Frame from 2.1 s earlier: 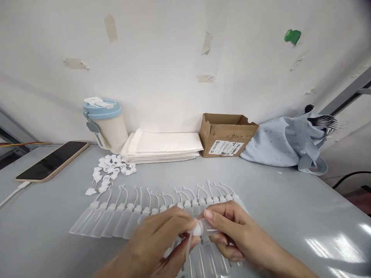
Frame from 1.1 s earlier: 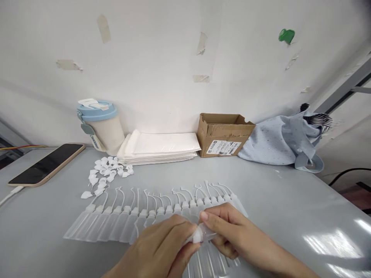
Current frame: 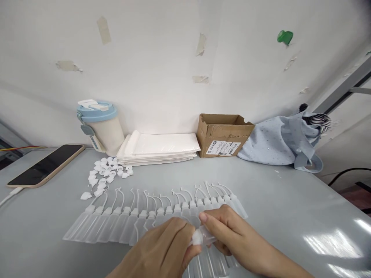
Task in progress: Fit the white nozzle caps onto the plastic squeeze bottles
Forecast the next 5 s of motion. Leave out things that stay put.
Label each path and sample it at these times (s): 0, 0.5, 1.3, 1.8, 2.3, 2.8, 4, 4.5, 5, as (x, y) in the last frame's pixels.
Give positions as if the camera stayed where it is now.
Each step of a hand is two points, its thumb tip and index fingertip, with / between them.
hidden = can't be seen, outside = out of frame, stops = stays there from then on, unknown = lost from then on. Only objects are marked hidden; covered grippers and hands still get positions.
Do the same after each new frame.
translucent squeeze bottle with white nozzle: (206, 235) (222, 176) (226, 171) stops
translucent squeeze bottle: (239, 207) (239, 207) (239, 207) (242, 209) (243, 206) (224, 200) (203, 222) (209, 225) (210, 227)
white nozzle cap: hidden hidden hidden (128, 172) (134, 171) (174, 202) (189, 214) (192, 222) (193, 222)
left hand: (194, 246)/(195, 238) (157, 190)/(160, 176) (126, 177)/(128, 176) (130, 172)/(126, 175) (137, 171)/(132, 173) (176, 206)/(176, 197) (193, 216)/(190, 214) (195, 227)/(196, 227) (193, 228)/(199, 225)
right hand: (196, 212)/(221, 243) (221, 171)/(212, 175) (238, 191)/(246, 201) (236, 202)/(237, 203) (239, 199)/(240, 204) (214, 193)/(212, 190) (205, 225)/(191, 209) (209, 225)/(198, 213) (204, 213)/(198, 214)

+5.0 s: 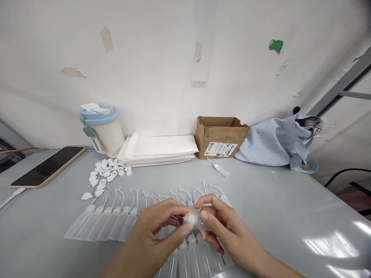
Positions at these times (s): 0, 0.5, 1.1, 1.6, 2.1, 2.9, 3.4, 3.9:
translucent squeeze bottle: (204, 221) (205, 222) (204, 225) (197, 215) (198, 216) (202, 212) (201, 217) (201, 220)
white nozzle cap: (190, 219) (188, 219) (190, 222) (182, 213) (184, 215) (185, 209) (185, 215) (184, 219)
left hand: (190, 224)/(195, 222) (193, 221)/(199, 224) (194, 227)/(202, 225) (186, 206)/(184, 230) (189, 215)/(191, 225) (187, 218)/(189, 232) (184, 223)/(191, 214) (189, 223)/(190, 230)
right hand: (200, 209)/(195, 212) (200, 230)/(196, 220) (197, 215)/(196, 215) (206, 223)/(196, 207) (199, 208)/(202, 227) (202, 218)/(199, 221) (204, 225)/(196, 216) (206, 227)/(198, 223)

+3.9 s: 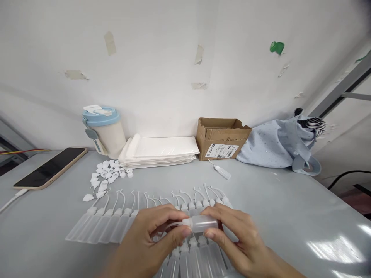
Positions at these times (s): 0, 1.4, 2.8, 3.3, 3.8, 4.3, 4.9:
translucent squeeze bottle: (203, 224) (230, 182) (225, 181) stops
translucent squeeze bottle: (227, 203) (227, 203) (227, 199) (209, 221) (208, 221) (204, 227) (205, 228)
white nozzle cap: (187, 223) (220, 175) stops
white nozzle cap: hidden hidden (173, 197) (192, 214) (193, 216) (192, 220) (192, 224)
left hand: (191, 227)/(192, 233) (130, 172)/(130, 170) (170, 194)/(173, 198) (188, 211)/(194, 213) (190, 211)/(192, 214) (193, 224)/(194, 219) (191, 215)/(192, 222)
right hand: (208, 230)/(200, 226) (228, 177)/(231, 180) (225, 196)/(225, 200) (206, 226)/(198, 219) (205, 231)/(191, 217) (201, 226)/(196, 220) (200, 229)/(197, 223)

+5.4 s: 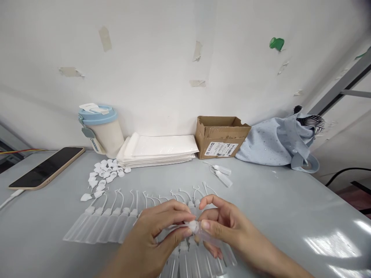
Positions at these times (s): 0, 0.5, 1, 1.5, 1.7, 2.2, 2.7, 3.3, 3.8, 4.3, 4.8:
translucent squeeze bottle: (206, 231) (200, 220) (203, 221) (205, 218) (204, 221) (204, 224) (204, 223) (201, 226) (226, 172) (227, 167) (223, 169)
white nozzle cap: (193, 226) (184, 216) (190, 223) (187, 219) (187, 221) (190, 225) (191, 223) (189, 228) (218, 167) (220, 163) (217, 168)
left hand: (192, 226)/(206, 224) (187, 209)/(188, 226) (193, 221)/(195, 230) (191, 216)/(193, 212) (190, 216)/(194, 215) (186, 230)/(194, 223) (188, 227)/(195, 224) (189, 229)/(192, 232) (122, 166)/(119, 166) (121, 169)/(122, 172) (122, 172)/(121, 178)
right hand: (201, 219)/(200, 212) (198, 231)/(193, 216) (201, 208)/(213, 233) (207, 222)/(195, 211) (207, 224)/(195, 212) (204, 215)/(201, 232) (200, 211)/(211, 231) (199, 211)/(220, 230) (231, 173)/(226, 182) (230, 169)/(226, 162) (225, 171)/(223, 170)

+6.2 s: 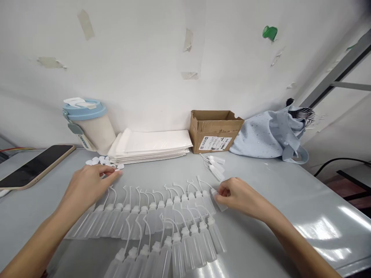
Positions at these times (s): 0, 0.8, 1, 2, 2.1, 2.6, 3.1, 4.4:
translucent squeeze bottle: (219, 200) (195, 215) (194, 218) (190, 222) (190, 222) (190, 220) (193, 220) (197, 217)
white nozzle cap: (118, 171) (177, 206) (176, 207) (179, 216) (179, 216) (179, 213) (180, 213) (180, 218)
left hand: (121, 170)/(116, 175) (178, 208)/(177, 206) (176, 210)/(178, 206) (181, 214)/(186, 216) (181, 215)/(184, 213) (179, 215)/(181, 210) (178, 218)/(179, 208) (185, 217)/(185, 225)
right hand: (220, 197)/(227, 206) (192, 220)/(192, 212) (191, 225)/(191, 213) (186, 223)/(182, 220) (186, 224)/(184, 220) (186, 221)/(182, 218) (187, 222)/(184, 216) (191, 228)/(189, 213)

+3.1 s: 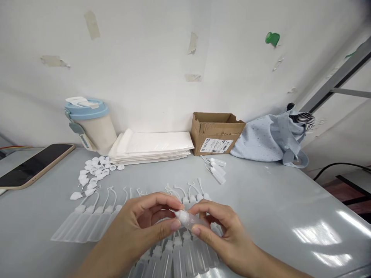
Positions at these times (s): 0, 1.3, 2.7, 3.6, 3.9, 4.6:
translucent squeeze bottle: (196, 223) (199, 220) (198, 216) (200, 215) (200, 216) (223, 166)
white nozzle cap: (183, 216) (182, 221) (182, 217) (184, 218) (185, 219) (214, 164)
left hand: (181, 221)/(182, 211) (188, 221)/(187, 228) (186, 219)/(189, 229) (188, 218)/(186, 243) (185, 224)/(186, 242) (130, 173)/(129, 170)
right hand: (190, 225)/(187, 219) (194, 232)/(192, 217) (200, 218)/(193, 211) (202, 218)/(195, 209) (203, 214)/(194, 212) (221, 165)/(221, 162)

